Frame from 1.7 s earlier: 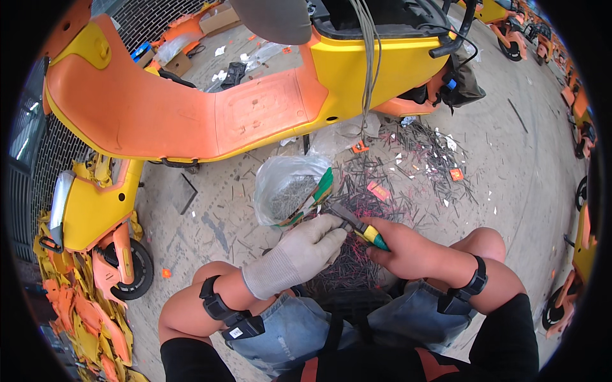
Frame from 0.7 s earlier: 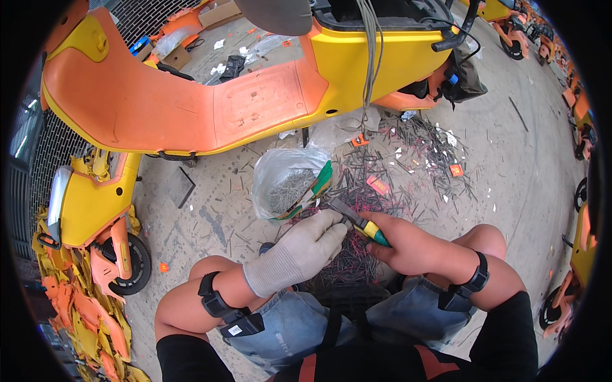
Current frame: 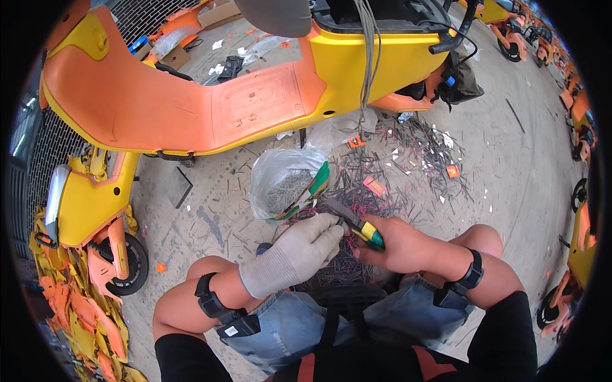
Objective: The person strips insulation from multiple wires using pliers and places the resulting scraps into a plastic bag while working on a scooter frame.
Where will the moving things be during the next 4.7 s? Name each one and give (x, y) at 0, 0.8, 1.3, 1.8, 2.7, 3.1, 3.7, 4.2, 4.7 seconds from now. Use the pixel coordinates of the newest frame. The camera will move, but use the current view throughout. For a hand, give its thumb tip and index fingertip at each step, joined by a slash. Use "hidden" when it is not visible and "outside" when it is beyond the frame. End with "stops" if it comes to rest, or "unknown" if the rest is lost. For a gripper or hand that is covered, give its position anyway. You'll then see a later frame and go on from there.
left hand: (340, 229)/(346, 234) (341, 229)/(346, 232) (339, 224)/(344, 231) (341, 225)/(345, 236) (342, 229)/(343, 241) (341, 226)/(345, 242) (346, 233)/(341, 248) (348, 239)/(344, 253) (340, 237)/(340, 237)
right hand: (357, 254)/(360, 235) (363, 247)/(366, 233) (365, 249)/(354, 215) (365, 250)/(353, 217) (366, 253)/(352, 219) (358, 257)/(351, 231) (351, 260)/(357, 242) (349, 258)/(359, 244) (354, 257)/(363, 245)

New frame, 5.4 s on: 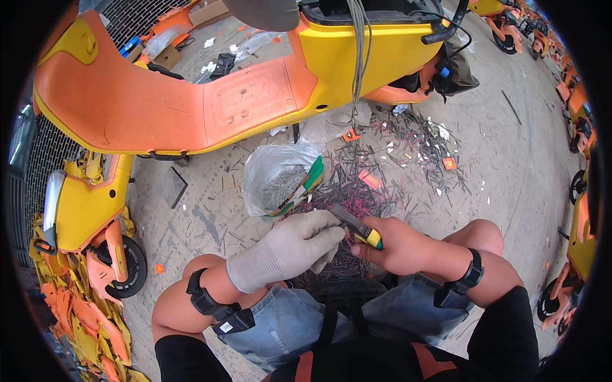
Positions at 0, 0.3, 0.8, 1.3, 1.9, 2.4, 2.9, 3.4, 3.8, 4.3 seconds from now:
pliers with green and yellow handles: (368, 236) (370, 241) (371, 245) (375, 252) (369, 229) (371, 233) (374, 231) (377, 253) (377, 221) (367, 233)
short dark gray wire pieces: (342, 227) (341, 235) (342, 242) (343, 253) (338, 222) (342, 223) (342, 225) (331, 227) (331, 219) (334, 222)
left hand: (338, 233)/(340, 240) (337, 241)/(342, 249) (345, 251)/(340, 267) (344, 266)/(337, 274) (345, 228)/(340, 231) (343, 233)/(345, 244) (342, 237)/(341, 242) (336, 231)/(339, 227) (339, 230)/(332, 216) (345, 234)/(326, 228)
right hand: (352, 253)/(360, 243) (354, 259)/(361, 248) (356, 264)/(362, 253) (361, 279)/(363, 265) (361, 239)/(368, 224) (356, 249)/(361, 235) (356, 253)/(360, 242) (360, 274)/(365, 266) (361, 239)/(353, 226) (355, 254)/(347, 230)

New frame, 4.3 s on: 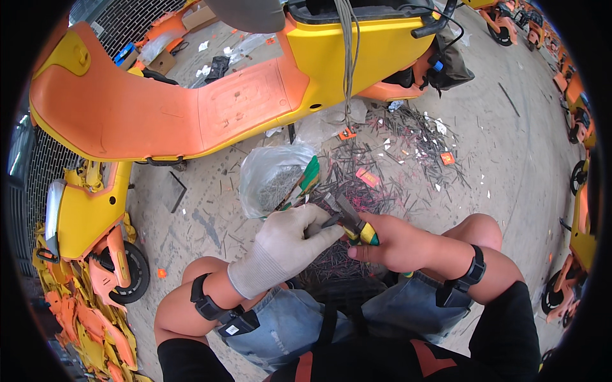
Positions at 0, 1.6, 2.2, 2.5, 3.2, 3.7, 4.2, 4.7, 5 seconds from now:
pliers with green and yellow handles: (361, 232) (363, 236) (366, 234) (367, 234) (414, 181) (364, 227) (361, 235) stops
short dark gray wire pieces: (327, 223) (326, 239) (334, 224) (336, 223) (332, 219) (329, 216) (336, 227) (339, 231) (327, 234)
left hand: (338, 234)/(320, 228) (343, 243)/(327, 244) (328, 227)/(326, 226) (331, 227)/(330, 229) (302, 239)/(300, 246) (322, 224)/(325, 224) (333, 231)/(334, 237) (335, 237)/(334, 236) (337, 239)/(335, 233)
right hand: (349, 254)/(342, 229) (339, 250)/(346, 238) (342, 247)/(351, 238) (341, 248)/(348, 245) (394, 185)/(398, 195) (351, 247)/(337, 228) (347, 254)/(340, 234) (345, 249)/(352, 237) (344, 243)/(357, 236)

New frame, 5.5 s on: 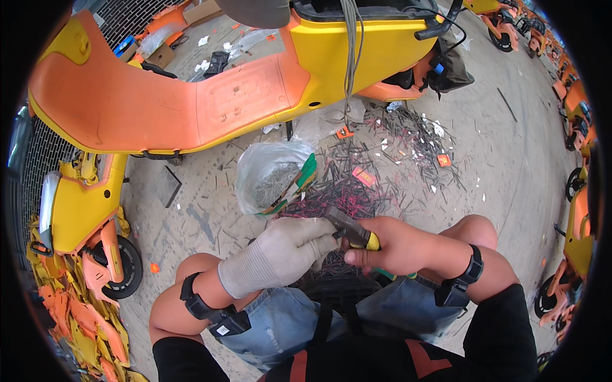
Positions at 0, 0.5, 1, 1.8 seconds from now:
pliers with green and yellow handles: (368, 242) (406, 197) (388, 193) (389, 173)
left hand: (331, 242)/(332, 239) (315, 252)/(313, 258) (329, 245)/(325, 230) (341, 203)/(337, 194)
right hand: (342, 258)/(347, 254) (380, 209)/(379, 209) (370, 202)/(370, 186) (375, 176)/(381, 172)

